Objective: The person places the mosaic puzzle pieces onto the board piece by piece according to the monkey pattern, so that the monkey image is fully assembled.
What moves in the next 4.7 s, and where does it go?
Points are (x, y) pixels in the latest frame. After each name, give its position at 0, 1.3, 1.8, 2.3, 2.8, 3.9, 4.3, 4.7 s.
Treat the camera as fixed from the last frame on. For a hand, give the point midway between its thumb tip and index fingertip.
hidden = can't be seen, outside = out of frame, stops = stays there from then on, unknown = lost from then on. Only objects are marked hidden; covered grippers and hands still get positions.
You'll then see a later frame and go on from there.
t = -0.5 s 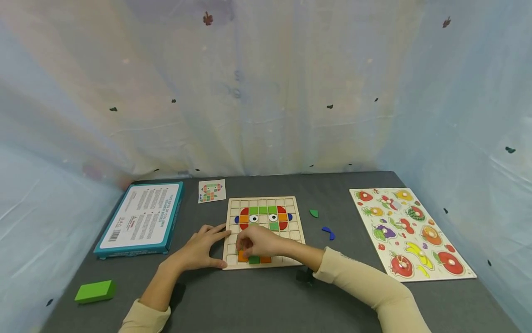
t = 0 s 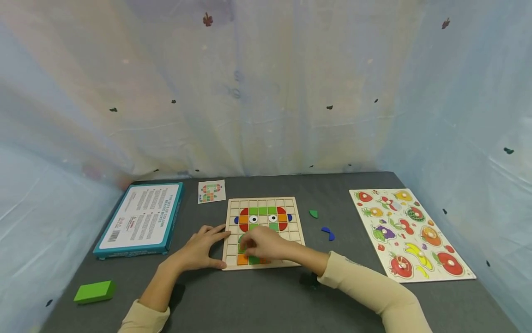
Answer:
dark green quarter-circle piece: (313, 214) (302, 210) (239, 246) (229, 261) hidden (231, 259) stops
right hand: (240, 252) (297, 211) (236, 245) (224, 261) (233, 269) unknown

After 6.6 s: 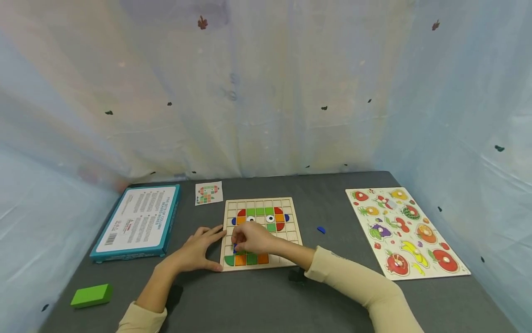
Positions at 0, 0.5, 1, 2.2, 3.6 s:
blue semicircle piece: (321, 229) (321, 229) (321, 229) (319, 228) (230, 239)
right hand: (231, 249) (223, 247) (226, 267) (316, 231) (228, 237)

